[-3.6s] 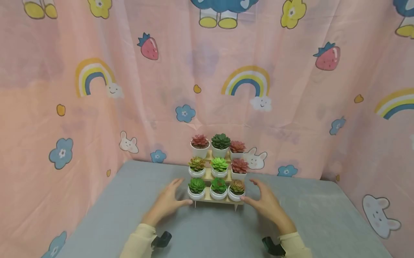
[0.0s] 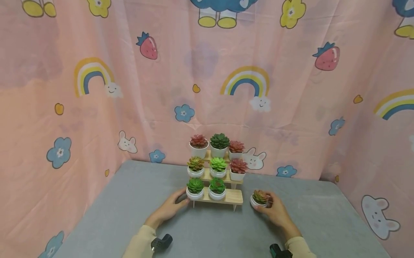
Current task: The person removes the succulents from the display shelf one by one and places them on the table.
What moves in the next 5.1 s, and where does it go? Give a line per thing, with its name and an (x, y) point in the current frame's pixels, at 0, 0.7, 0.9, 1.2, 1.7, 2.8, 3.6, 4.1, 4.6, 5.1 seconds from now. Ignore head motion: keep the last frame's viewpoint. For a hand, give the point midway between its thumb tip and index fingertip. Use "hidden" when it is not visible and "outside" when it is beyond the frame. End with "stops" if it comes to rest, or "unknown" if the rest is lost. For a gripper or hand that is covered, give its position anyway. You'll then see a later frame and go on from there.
green broad-leaf succulent in round white pot: (217, 189) (217, 189) (217, 189) (217, 189) (217, 189) (217, 188) (224, 193) (237, 195) (259, 189) (275, 189)
right hand: (264, 199) (266, 190) (266, 187) (257, 186) (238, 194) (224, 188) (229, 192) (242, 194) (263, 188) (279, 187)

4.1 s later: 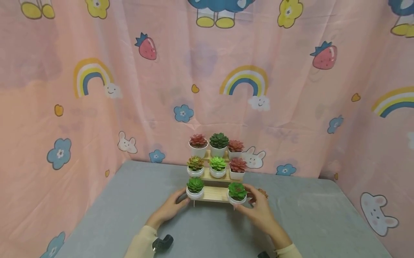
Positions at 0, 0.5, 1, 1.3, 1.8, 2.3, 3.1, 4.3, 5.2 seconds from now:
green broad-leaf succulent in round white pot: (237, 193) (258, 188) (274, 188) (280, 192) (280, 200) stops
right hand: (242, 192) (263, 186) (279, 185) (284, 190) (284, 198) (284, 199) (286, 191) (260, 190) (247, 196)

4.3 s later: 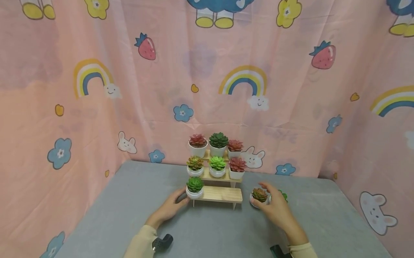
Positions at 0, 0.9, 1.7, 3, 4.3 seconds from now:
right hand: (259, 190) (246, 195) (234, 196) (205, 185) (201, 186)

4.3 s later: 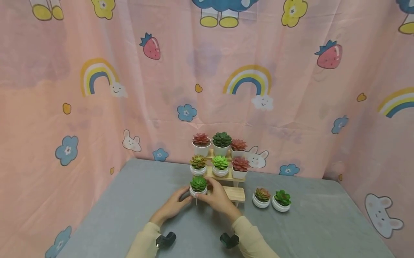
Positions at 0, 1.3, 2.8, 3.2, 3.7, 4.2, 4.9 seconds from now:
green pointed-leaf succulent in round white pot: (199, 186) (237, 200) (283, 188) (290, 187) (302, 189) (303, 197) (303, 203)
right hand: (204, 185) (241, 197) (287, 183) (293, 184) (305, 187) (308, 193) (308, 199)

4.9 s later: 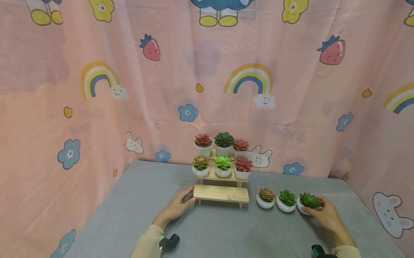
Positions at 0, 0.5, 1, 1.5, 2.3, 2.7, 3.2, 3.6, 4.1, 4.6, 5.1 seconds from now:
right hand: (313, 199) (313, 200) (313, 194) (317, 188) (296, 186) (280, 182) (263, 173) (254, 168) (250, 165) (250, 166) (252, 170)

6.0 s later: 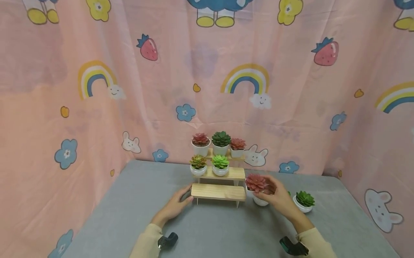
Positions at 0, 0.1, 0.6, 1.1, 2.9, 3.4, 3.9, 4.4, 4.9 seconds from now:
red succulent in angular white pot: (256, 186) (257, 188) (265, 197) (266, 209) (268, 217) stops
right hand: (260, 183) (262, 185) (269, 193) (271, 206) (273, 214) (274, 213) (280, 203) (276, 191) (261, 181)

